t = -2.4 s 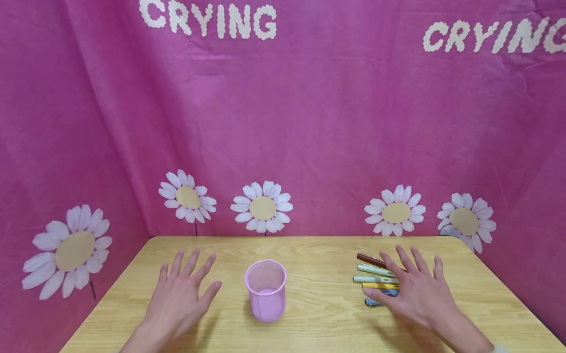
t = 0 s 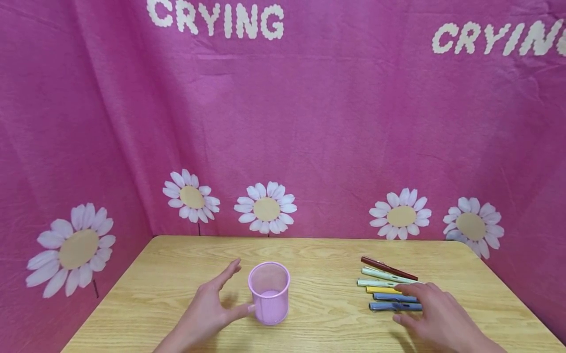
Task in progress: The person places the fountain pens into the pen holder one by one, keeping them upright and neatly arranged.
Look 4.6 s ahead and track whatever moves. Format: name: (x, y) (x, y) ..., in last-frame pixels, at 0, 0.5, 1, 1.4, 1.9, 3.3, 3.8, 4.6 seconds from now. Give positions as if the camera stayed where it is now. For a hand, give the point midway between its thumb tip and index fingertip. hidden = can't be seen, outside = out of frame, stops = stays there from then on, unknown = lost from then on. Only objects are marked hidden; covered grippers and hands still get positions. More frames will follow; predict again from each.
blue-gray fountain pen: (402, 307) (402, 307) (399, 306) (394, 310) (393, 311) (391, 316) (391, 319) (384, 309)
left hand: (254, 275) (262, 274) (264, 274) stops
right hand: (391, 299) (391, 303) (389, 302) (386, 303) (383, 305) (382, 312) (381, 312) (376, 302)

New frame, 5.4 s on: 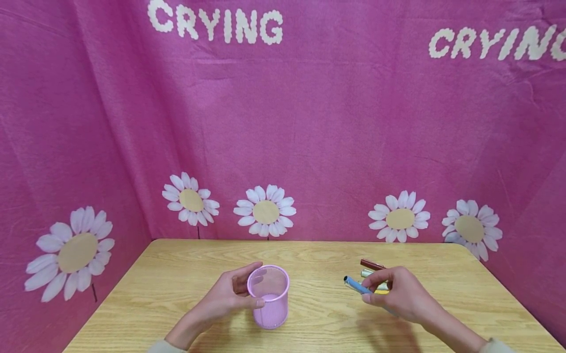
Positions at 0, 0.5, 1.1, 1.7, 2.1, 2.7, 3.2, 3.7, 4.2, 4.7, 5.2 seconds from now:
blue-gray fountain pen: (368, 293) (355, 287) (332, 275) (310, 263) (296, 255) (282, 249) (275, 257) (272, 267) (268, 274) (268, 277) (267, 280)
right hand: (362, 289) (348, 279) (326, 268) (307, 255) (295, 247) (283, 241) (276, 248) (273, 258) (270, 265) (269, 270) (268, 275)

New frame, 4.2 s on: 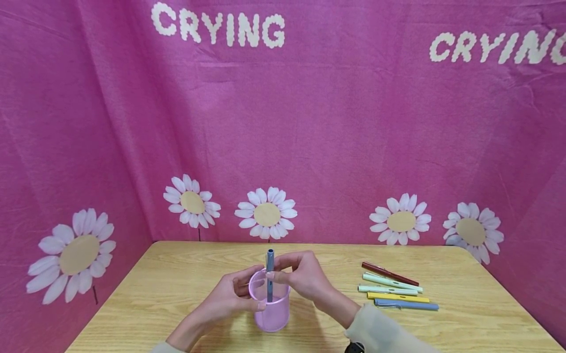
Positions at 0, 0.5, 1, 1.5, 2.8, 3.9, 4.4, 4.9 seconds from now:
blue-gray fountain pen: (270, 277) (269, 279) (268, 282) (266, 285) (261, 287) stops
right hand: (272, 268) (271, 272) (270, 277) (269, 281) (337, 290) (385, 298) (392, 299) (392, 302)

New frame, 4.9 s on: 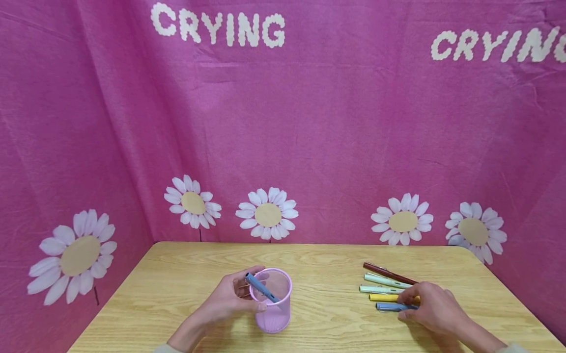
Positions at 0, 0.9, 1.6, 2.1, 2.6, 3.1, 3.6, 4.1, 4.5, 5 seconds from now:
blue-gray fountain pen: (406, 308) (403, 311) (401, 314) (401, 316) (399, 313) (393, 311) (385, 308) (375, 301) (368, 300) (353, 295)
right hand: (394, 303) (393, 306) (393, 310) (393, 311) (392, 309) (386, 305) (379, 301) (369, 298) (359, 294) (346, 287)

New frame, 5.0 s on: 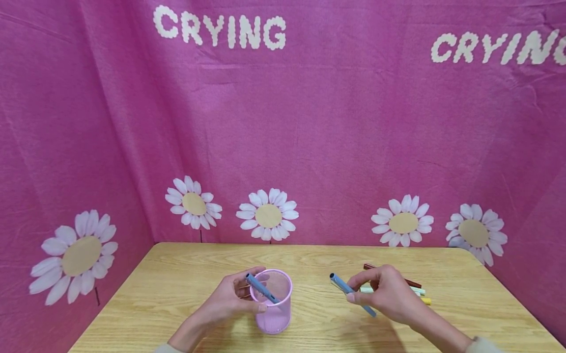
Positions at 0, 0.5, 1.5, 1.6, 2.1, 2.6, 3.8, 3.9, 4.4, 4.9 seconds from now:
blue-gray fountain pen: (353, 295) (337, 286) (299, 266) (296, 264) (285, 259) (276, 261) (275, 273) (275, 274) (273, 277) (269, 284)
right hand: (346, 288) (332, 280) (298, 260) (295, 258) (284, 253) (276, 254) (276, 266) (275, 266) (273, 269) (275, 273)

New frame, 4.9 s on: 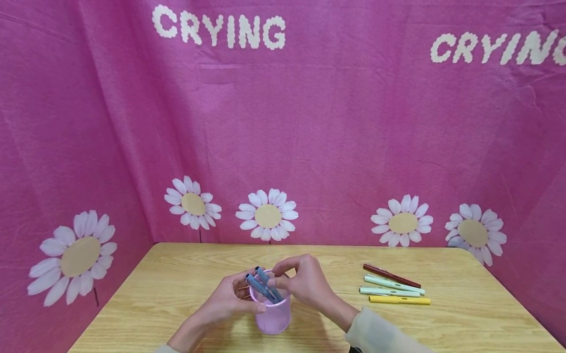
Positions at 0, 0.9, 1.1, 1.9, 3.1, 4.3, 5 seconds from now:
right hand: (274, 273) (319, 284) (331, 287) (358, 295) (390, 295) (389, 295) (388, 300)

